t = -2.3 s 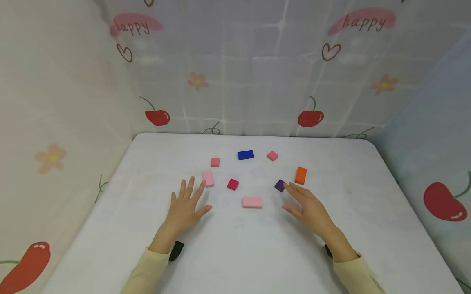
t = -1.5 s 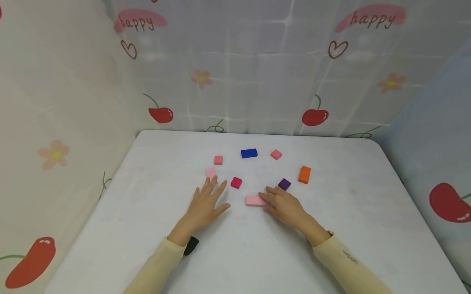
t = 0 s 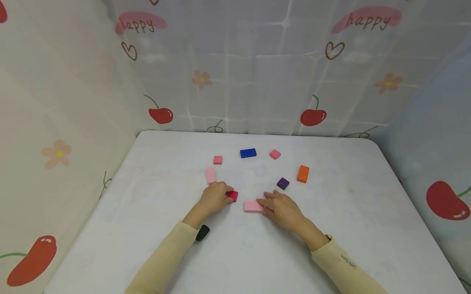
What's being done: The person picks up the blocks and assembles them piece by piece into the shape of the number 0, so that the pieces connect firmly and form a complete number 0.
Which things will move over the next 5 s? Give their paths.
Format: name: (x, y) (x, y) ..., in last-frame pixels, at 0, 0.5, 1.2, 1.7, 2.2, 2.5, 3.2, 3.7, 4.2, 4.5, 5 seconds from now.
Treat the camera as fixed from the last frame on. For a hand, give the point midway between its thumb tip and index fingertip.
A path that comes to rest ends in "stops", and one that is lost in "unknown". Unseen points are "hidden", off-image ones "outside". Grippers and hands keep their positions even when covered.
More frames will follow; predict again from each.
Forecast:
light pink rectangular block: (254, 207) (252, 213) (251, 219) stops
magenta square block: (233, 196) (232, 205) (232, 213) stops
light pink rectangular block: (211, 176) (211, 176) (211, 176) (211, 176) (211, 176) (211, 176) (211, 176) (211, 176) (212, 176) (216, 180) (226, 189)
left hand: (235, 196) (234, 204) (233, 214) (235, 215) (236, 215) (236, 215) (236, 215) (211, 174) (212, 174) (217, 178) (227, 187)
right hand: (262, 207) (260, 213) (258, 219) unknown

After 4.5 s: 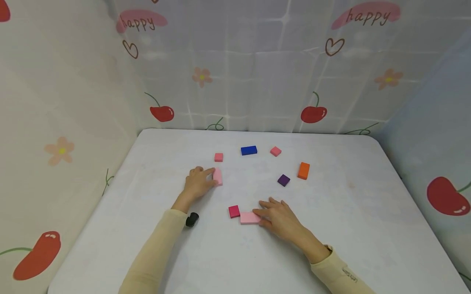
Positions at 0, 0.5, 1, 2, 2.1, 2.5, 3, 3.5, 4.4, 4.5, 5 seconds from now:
light pink rectangular block: (217, 177) (227, 186) (231, 192) stops
left hand: (218, 175) (227, 184) (232, 191) (234, 195) (234, 195) (234, 193) (239, 204) stops

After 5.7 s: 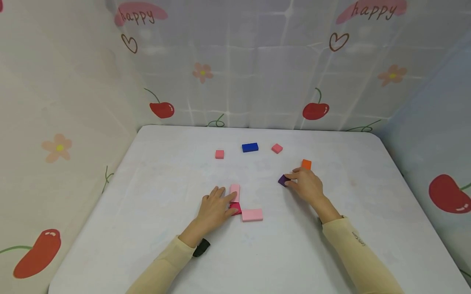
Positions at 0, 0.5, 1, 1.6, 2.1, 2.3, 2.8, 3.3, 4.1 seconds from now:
purple square block: (284, 180) (282, 184) (276, 194) (270, 204) (268, 206) stops
right hand: (288, 180) (285, 184) (280, 193) (273, 202) (271, 205) (270, 205) (270, 204) (294, 169) (310, 166)

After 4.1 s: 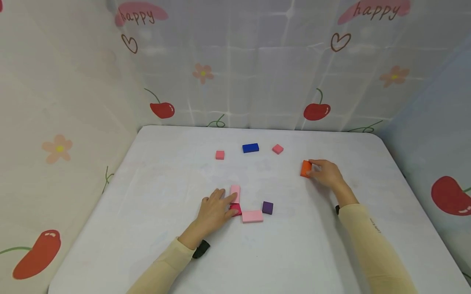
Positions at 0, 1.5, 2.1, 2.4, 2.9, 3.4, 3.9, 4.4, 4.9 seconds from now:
orange rectangular block: (306, 168) (271, 188) (268, 191) stops
left hand: (238, 203) (238, 204) (238, 204) (238, 204) (238, 204) (238, 204) (238, 204) (238, 203) (226, 165)
right hand: (311, 167) (275, 185) (271, 189) (270, 190) (270, 191) (269, 196) (267, 204) stops

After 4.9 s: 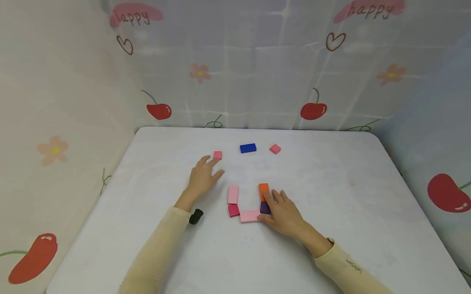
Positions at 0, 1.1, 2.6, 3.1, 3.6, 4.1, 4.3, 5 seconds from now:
coral pink square block: (218, 155) (221, 159) (234, 180) stops
left hand: (224, 166) (220, 158) (233, 177) (233, 178) (234, 179) (235, 185) (236, 195) (237, 203)

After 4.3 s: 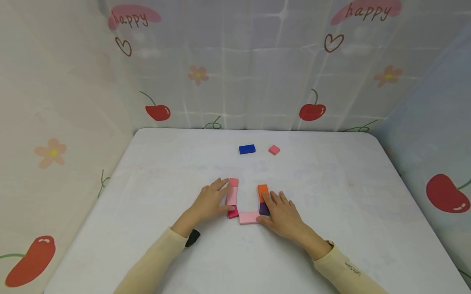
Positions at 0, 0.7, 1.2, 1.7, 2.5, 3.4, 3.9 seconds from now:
coral pink square block: (274, 149) (274, 149) (274, 149) (274, 149) (273, 150) (271, 158) (265, 170)
left hand: (235, 196) (236, 205) stops

